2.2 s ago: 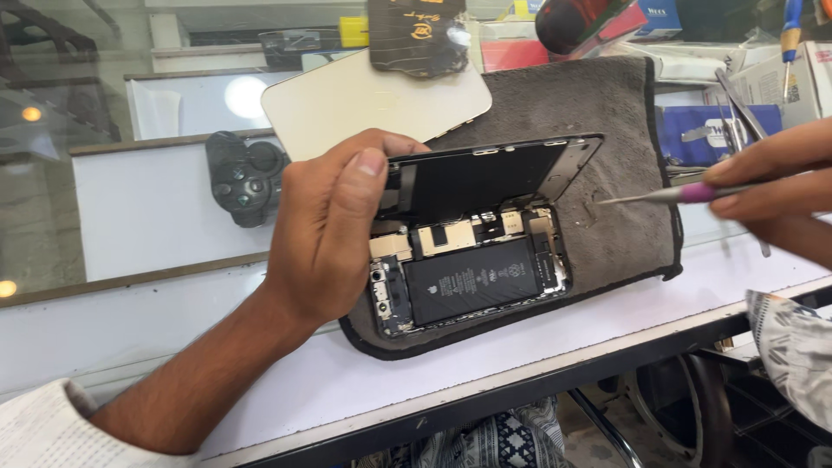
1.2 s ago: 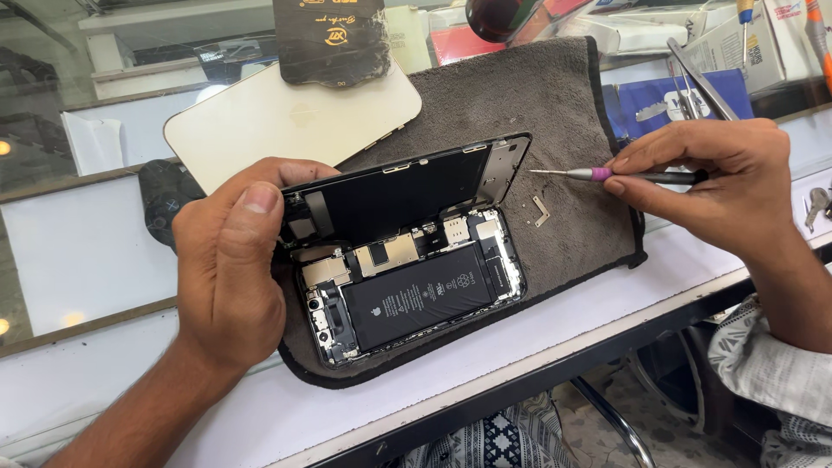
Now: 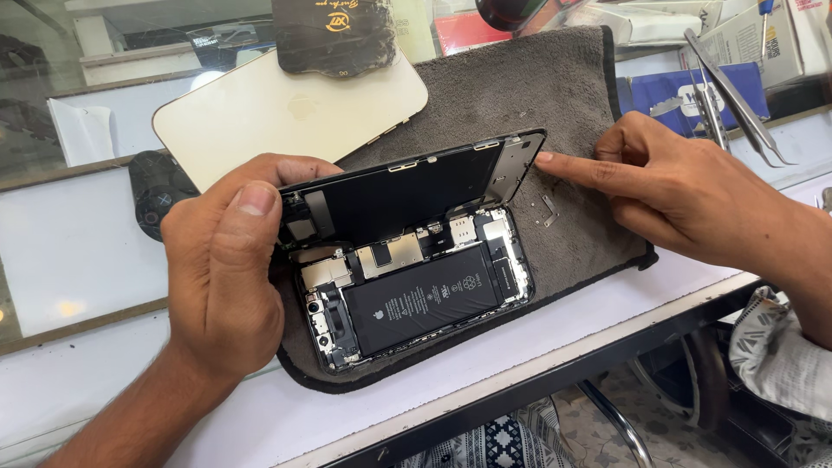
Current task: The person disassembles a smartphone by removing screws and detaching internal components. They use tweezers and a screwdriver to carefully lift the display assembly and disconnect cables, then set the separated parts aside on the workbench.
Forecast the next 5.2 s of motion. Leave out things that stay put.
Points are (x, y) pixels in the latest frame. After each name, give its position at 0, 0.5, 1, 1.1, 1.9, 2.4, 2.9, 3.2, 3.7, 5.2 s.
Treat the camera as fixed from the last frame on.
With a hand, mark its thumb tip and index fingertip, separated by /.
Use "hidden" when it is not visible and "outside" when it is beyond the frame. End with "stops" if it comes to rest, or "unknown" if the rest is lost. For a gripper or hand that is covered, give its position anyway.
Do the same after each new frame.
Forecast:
black phone display assembly: (408, 192) (407, 193) (408, 192) (405, 193) (403, 193) (401, 193) (392, 209) (394, 211) (384, 216) (384, 206)
precision screwdriver with purple collar: hidden hidden hidden hidden hidden hidden (743, 193) (645, 301) (396, 348) (803, 196)
metal connector cover plate: (389, 255) (389, 255) (389, 255) (389, 255) (389, 255) (389, 255) (389, 255) (389, 255) (384, 255) (661, 186)
left hand: (253, 191)/(333, 185) (252, 189)/(336, 190) (251, 189)/(335, 191) (249, 189)/(332, 190) (248, 191)/(321, 191) (245, 188)/(324, 191) (245, 196)/(336, 202) (250, 195)/(337, 199) (240, 197)/(327, 200) (241, 188)/(324, 190)
right hand: (615, 200)/(541, 163) (617, 196)/(538, 156) (617, 188)/(546, 149) (615, 187)/(545, 149) (614, 180)/(548, 160) (625, 161)/(560, 135) (719, 211)/(722, 180) (643, 309)/(662, 270) (398, 292)/(413, 275) (653, 198)/(727, 218)

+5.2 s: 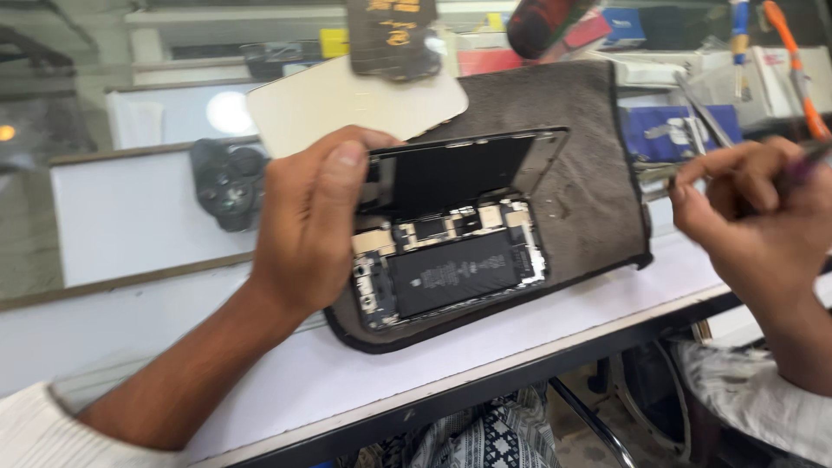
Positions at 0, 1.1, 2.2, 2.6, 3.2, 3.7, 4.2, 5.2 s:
black phone display assembly: (455, 174) (465, 174) (465, 155) (463, 165) (465, 166) (454, 173) (446, 175) (454, 174)
precision screwdriver with purple collar: (799, 169) (644, 130) (662, 160) (661, 167) stops
metal connector cover plate: (676, 186) (604, 174) stops
right hand: (670, 195)/(735, 210) (639, 137)/(642, 119) (663, 190)/(676, 179) (704, 199)/(717, 190) (567, 289)/(524, 261) (483, 246)/(469, 221) (477, 251)/(456, 224) (485, 252)/(458, 223)

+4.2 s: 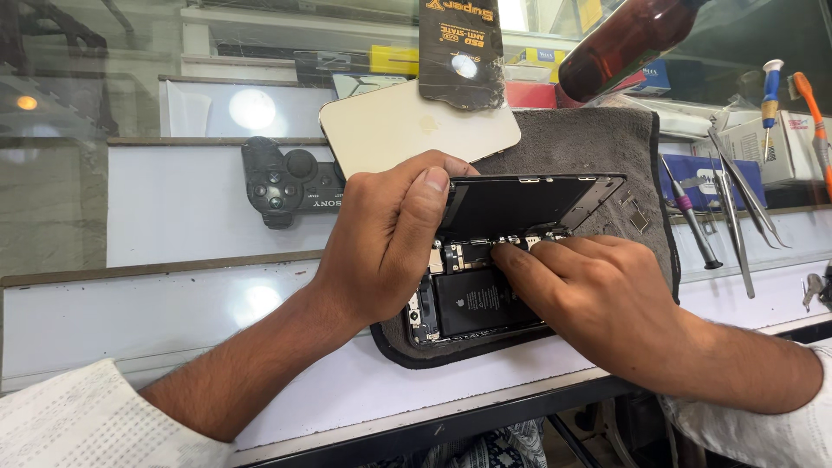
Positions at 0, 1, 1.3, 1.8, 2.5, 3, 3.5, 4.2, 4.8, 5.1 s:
right hand: (524, 278)/(506, 250) (526, 279)/(505, 248) (526, 277)/(506, 249) (538, 279)/(527, 248) (524, 272)/(507, 250) (522, 277)/(503, 244) (509, 255)/(541, 233) (508, 260)/(514, 244) (513, 256)/(514, 239) (521, 254)/(522, 233)

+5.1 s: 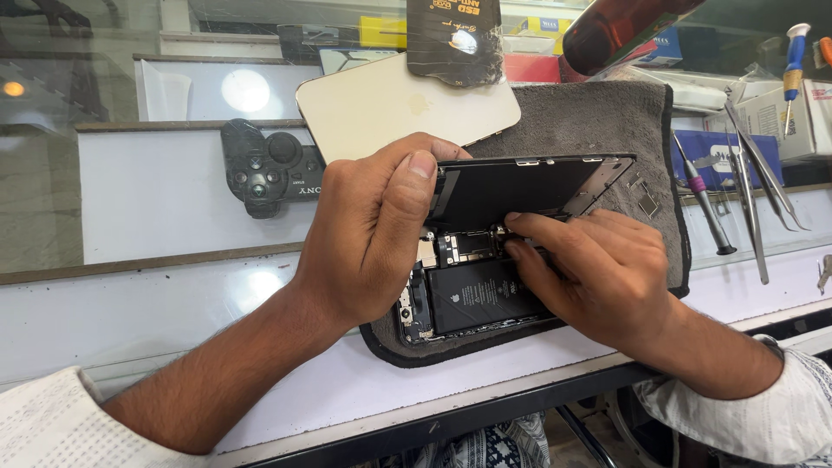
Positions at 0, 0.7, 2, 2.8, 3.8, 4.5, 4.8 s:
right hand: (516, 243)/(517, 221) (488, 276)/(487, 254) (487, 272)/(473, 256) (489, 276)/(477, 261) (487, 274)/(481, 254) (473, 273)/(476, 258) (475, 273)/(477, 257)

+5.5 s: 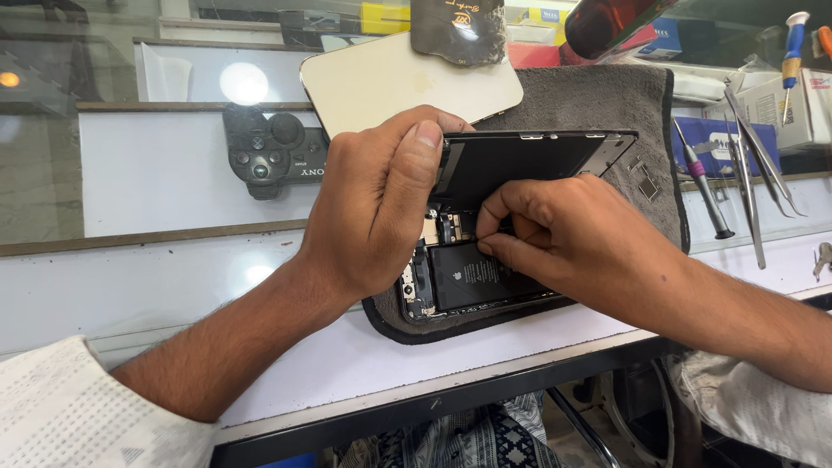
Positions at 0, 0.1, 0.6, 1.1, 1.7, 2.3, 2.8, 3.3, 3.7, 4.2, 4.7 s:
left hand: (427, 127)/(470, 151) (426, 128)/(469, 151) (426, 125)/(471, 147) (436, 123)/(474, 147) (439, 119)/(474, 145) (473, 153)/(478, 94) (446, 199)/(449, 46) (447, 142)/(428, 32) (469, 41)/outside (381, 253)/(391, 230) (369, 260)/(404, 224)
right hand: (485, 251)/(488, 236) (488, 251)/(488, 234) (610, 208)/(643, 155) (603, 175)/(600, 125) (597, 170)/(603, 140) (603, 156)/(600, 118) (594, 164)/(602, 105) (597, 163)/(606, 118) stops

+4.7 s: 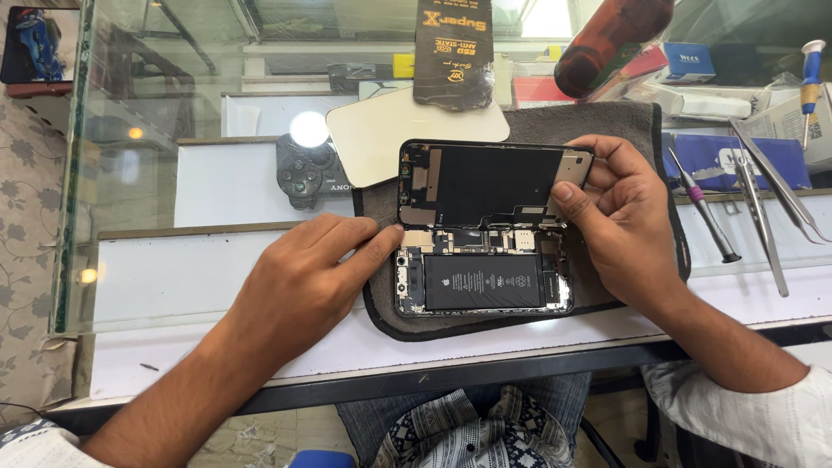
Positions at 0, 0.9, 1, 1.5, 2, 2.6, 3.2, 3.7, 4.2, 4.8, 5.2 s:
black phone display assembly: (491, 185) (515, 163) (524, 156) (563, 106) (562, 107) (574, 95) (632, 73) (605, 84) (580, 92) (564, 99) (536, 141)
left hand: (366, 261)/(391, 232) (362, 260)/(392, 225) (361, 260)/(392, 226) (360, 263)/(391, 228) (474, 270)/(472, 238) (587, 205)/(579, 224) (534, 171)/(524, 176) (372, 270)/(346, 196) (429, 332)/(380, 177) (425, 324)/(372, 179) (434, 177)/(401, 107)
right hand: (557, 186)/(564, 152) (581, 176)/(601, 144) (587, 172)/(609, 146) (620, 157)/(653, 136) (622, 162)/(652, 136) (631, 160)/(659, 138) (672, 141)/(703, 130) (655, 147)/(685, 131) (638, 152)/(665, 133) (626, 153)/(648, 131) (625, 148)/(623, 115)

